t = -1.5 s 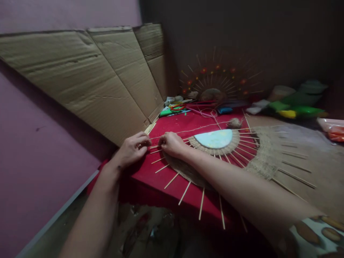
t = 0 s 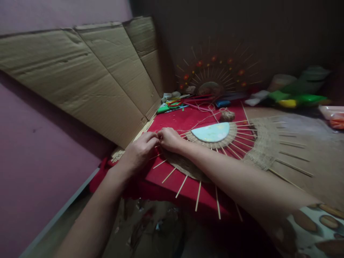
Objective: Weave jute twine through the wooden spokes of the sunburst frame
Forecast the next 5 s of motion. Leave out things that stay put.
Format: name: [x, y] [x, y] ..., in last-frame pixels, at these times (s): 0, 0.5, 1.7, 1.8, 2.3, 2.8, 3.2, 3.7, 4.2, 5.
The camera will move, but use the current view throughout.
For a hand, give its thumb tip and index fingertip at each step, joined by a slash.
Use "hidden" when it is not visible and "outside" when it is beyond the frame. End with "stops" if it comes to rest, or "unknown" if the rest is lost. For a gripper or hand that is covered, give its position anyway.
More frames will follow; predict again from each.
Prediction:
half-sunburst frame with wooden spokes and white center: [214, 148] [215, 149] [215, 149] [215, 150] [213, 150] [212, 151] [212, 150] [212, 150] [210, 150] [208, 153]
strand of jute twine: [158, 138] [155, 140] [156, 138] [157, 138] [161, 143] [165, 146] [192, 122] [157, 143] [162, 151] [162, 161]
left hand: [159, 147]/[160, 146] [154, 142]/[155, 143] [152, 144]/[156, 144] [152, 145]/[157, 145] [158, 146]/[161, 148] [156, 151]/[167, 148] [154, 150]/[165, 148] [152, 151]/[164, 148] [151, 150]/[160, 142] [158, 159]/[164, 158]
right hand: [157, 141]/[156, 142] [162, 144]/[156, 145] [159, 143]/[158, 144] [159, 143]/[159, 144] [164, 149]/[162, 151] [163, 148]/[166, 151] [191, 125]/[191, 124] [163, 145]/[152, 140] [170, 159]/[166, 156] [167, 168]/[163, 172]

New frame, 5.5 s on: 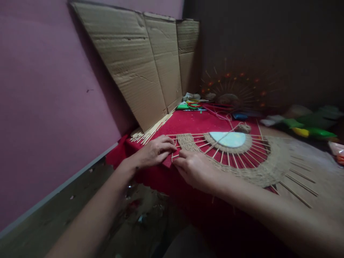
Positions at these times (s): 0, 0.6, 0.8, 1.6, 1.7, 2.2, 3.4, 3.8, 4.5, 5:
half-sunburst frame with wooden spokes and white center: [228, 155] [228, 155] [228, 154] [228, 153] [228, 154] [229, 154] [233, 154] [233, 155] [233, 154] [236, 154]
strand of jute twine: [173, 158] [171, 161] [173, 160] [178, 159] [183, 157] [196, 163] [203, 176] [198, 183] [219, 174] [226, 180]
left hand: [173, 151]/[178, 152] [172, 156]/[179, 152] [172, 156]/[179, 152] [173, 155]/[170, 157] [173, 155]/[170, 158] [173, 154]/[172, 157] [197, 172]/[201, 174] [193, 178]/[200, 179] [191, 174]/[200, 175] [214, 194]/[222, 180]
right hand: [176, 164]/[176, 168] [179, 169]/[175, 170] [183, 168]/[180, 169] [188, 167]/[187, 170] [192, 165]/[191, 168] [205, 169]/[200, 169] [218, 185]/[208, 187] [205, 190]/[201, 194] [230, 179]/[223, 182] [236, 182]/[236, 188]

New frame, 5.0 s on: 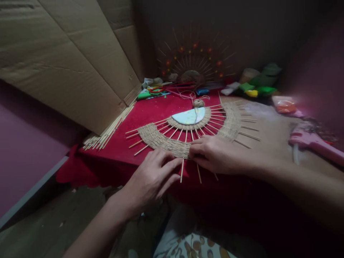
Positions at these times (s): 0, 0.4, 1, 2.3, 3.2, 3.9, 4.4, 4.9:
ball of jute twine: [198, 103] [198, 103] [198, 103] [219, 100] [229, 91] stops
strand of jute twine: [188, 158] [194, 161] [202, 166] [204, 130] [199, 157] [204, 174] [215, 171] [215, 150]
left hand: [176, 175]/[183, 160] [185, 182]/[185, 158] [188, 177]/[189, 157] [186, 174]/[188, 157] [187, 175]/[187, 157] [189, 177]/[188, 156] [188, 177]/[187, 156] [184, 175]/[185, 154]
right hand: [197, 157]/[197, 163] [204, 161]/[204, 168] [211, 168]/[214, 175] [218, 103]/[209, 106] [207, 155]/[205, 158] [208, 175]/[212, 182] [221, 170]/[223, 177] [222, 152]/[224, 158]

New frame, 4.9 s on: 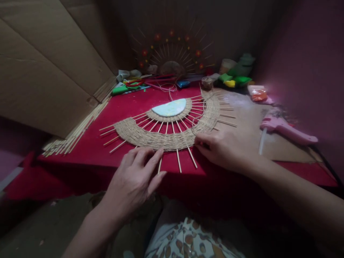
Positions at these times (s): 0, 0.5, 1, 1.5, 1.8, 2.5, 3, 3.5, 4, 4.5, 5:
strand of jute twine: [194, 143] [195, 143] [197, 142] [211, 159] [213, 158] [207, 136] [208, 135] [216, 129] [229, 140] [231, 146] [222, 127]
left hand: [163, 172]/[163, 150] [190, 157]/[192, 146] [190, 152]/[190, 150] [191, 151]/[192, 151] [189, 148]/[191, 149] [186, 149]/[185, 156] [197, 145]/[199, 146] [196, 150]/[199, 149] [193, 148]/[196, 147] [190, 147]/[195, 147] [185, 148]/[189, 150]
right hand: [201, 144]/[203, 149] [199, 142]/[200, 145] [204, 144]/[202, 147] [219, 160]/[217, 168] [222, 159]/[220, 165] [211, 135]/[211, 139] [213, 135]/[212, 138] [221, 129]/[217, 132] [237, 141]/[231, 144] [240, 147]/[237, 151] [226, 129]/[224, 133]

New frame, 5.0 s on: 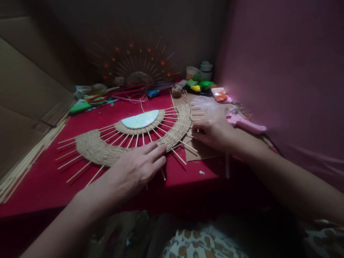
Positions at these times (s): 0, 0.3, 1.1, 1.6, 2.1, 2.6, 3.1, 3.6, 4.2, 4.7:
strand of jute twine: [192, 133] [187, 136] [182, 140] [177, 140] [198, 132] [202, 139] [203, 146] [202, 145] [191, 132] [190, 137]
left hand: [156, 162]/[162, 163] [154, 167]/[159, 167] [104, 150]/[100, 144] [172, 150]/[172, 151] [172, 147]/[170, 151] [167, 155]/[170, 155] [164, 155]/[168, 154] [162, 153]/[167, 153] [155, 159]/[159, 163] [162, 155]/[165, 157]
right hand: [196, 133]/[196, 138] [189, 136]/[188, 139] [185, 141]/[186, 148] [180, 138]/[181, 144] [201, 133]/[200, 136] [209, 141]/[204, 144] [213, 147]/[208, 151] [211, 147]/[207, 150] [194, 132]/[194, 134] [194, 138]/[193, 140]

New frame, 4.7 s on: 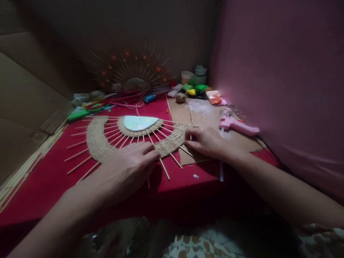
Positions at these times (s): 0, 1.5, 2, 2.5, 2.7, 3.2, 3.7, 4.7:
strand of jute twine: [185, 140] [200, 142] [195, 126] [192, 135] [191, 134] [197, 131] [200, 133] [190, 124]
left hand: [156, 160]/[159, 162] [167, 155]/[173, 153] [169, 157]/[171, 160] [165, 161]/[168, 167] [182, 152]/[183, 152] [183, 150]/[185, 148] [180, 147]/[181, 147] [179, 146]/[179, 150]
right hand: [188, 141]/[188, 144] [204, 144]/[201, 148] [196, 127]/[196, 128] [194, 136]/[192, 139] [194, 135]/[192, 138] [200, 133]/[197, 136] [203, 135]/[202, 138] [192, 123]/[192, 124]

